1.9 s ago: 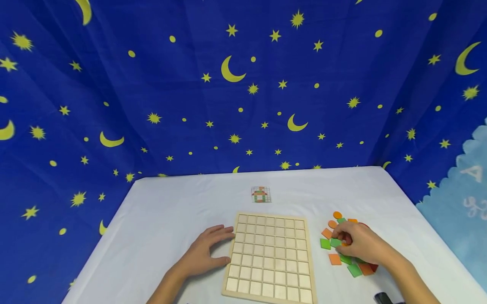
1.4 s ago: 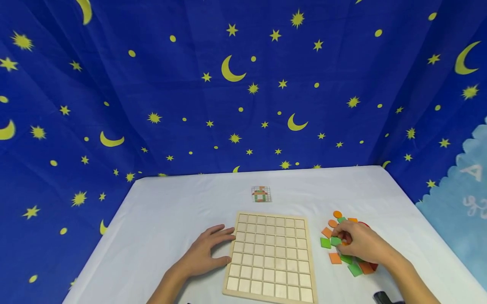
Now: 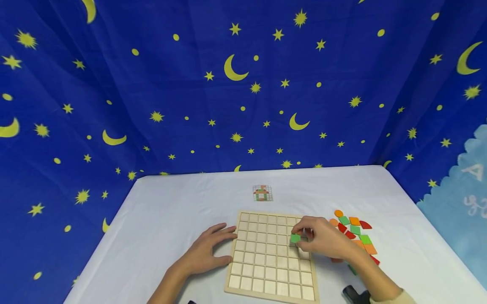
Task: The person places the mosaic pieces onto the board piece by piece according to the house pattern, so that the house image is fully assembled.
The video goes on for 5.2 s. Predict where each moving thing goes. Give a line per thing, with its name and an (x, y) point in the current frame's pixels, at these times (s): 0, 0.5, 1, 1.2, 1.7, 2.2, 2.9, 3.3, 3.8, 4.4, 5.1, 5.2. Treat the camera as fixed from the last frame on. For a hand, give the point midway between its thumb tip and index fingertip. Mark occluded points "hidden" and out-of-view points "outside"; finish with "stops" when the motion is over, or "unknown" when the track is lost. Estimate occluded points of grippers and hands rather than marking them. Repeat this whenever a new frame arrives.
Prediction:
mint green square tile: (295, 239) (283, 240) (270, 242) (268, 240) (255, 246) (252, 254) (249, 257) stops
right hand: (293, 240) (281, 241) (267, 243) (265, 242) (252, 248) (247, 257) (245, 260) (250, 255) (274, 243) (303, 237) (322, 241) (324, 242)

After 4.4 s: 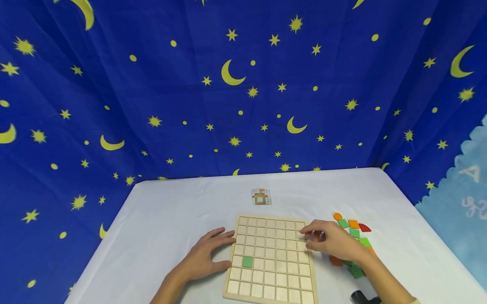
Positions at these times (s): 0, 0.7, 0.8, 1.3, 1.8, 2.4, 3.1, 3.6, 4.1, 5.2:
lime green square tile: (326, 244) (326, 244) (326, 244) (326, 243) (313, 239) (295, 243) (276, 247) (265, 248) (255, 260) (246, 274)
right hand: (302, 241) (322, 245) (323, 245) (321, 245) (310, 241) (291, 244) (271, 248) (260, 250) (249, 263) (244, 274)

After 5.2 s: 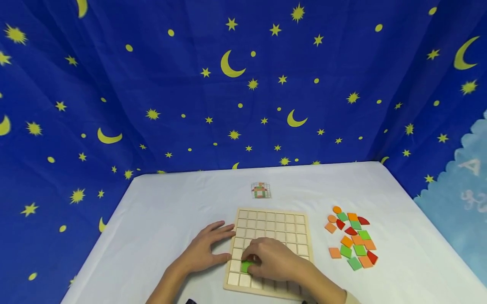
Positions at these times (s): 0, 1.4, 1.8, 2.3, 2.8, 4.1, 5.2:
lime green square tile: (345, 251) (345, 251) (345, 251) (345, 251) (348, 252) (316, 246) (269, 265)
right hand: (244, 267) (308, 245) (329, 245) (339, 251) (343, 255) (313, 249) (263, 267)

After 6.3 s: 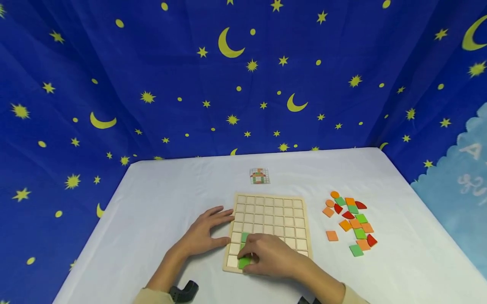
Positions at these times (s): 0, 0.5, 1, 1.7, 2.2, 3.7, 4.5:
right hand: (238, 267) (237, 266) (247, 252) (278, 243) (303, 239) (329, 239) (329, 240)

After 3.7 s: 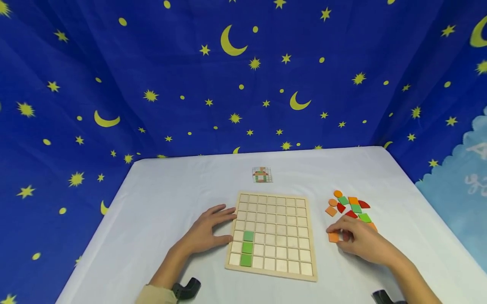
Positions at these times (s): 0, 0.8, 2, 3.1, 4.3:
salmon orange square tile: (333, 237) (333, 237) (290, 248) (259, 259) (259, 262)
right hand: (332, 239) (331, 239) (286, 250) (254, 263) (260, 257)

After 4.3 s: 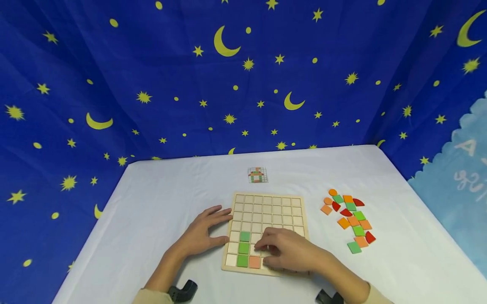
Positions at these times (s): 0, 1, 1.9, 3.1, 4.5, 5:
salmon orange square tile: (326, 209) (326, 209) (326, 209) (326, 209) (322, 212) (313, 219)
right hand: (257, 257) (279, 237) (295, 227) (320, 211) (319, 213) (310, 219)

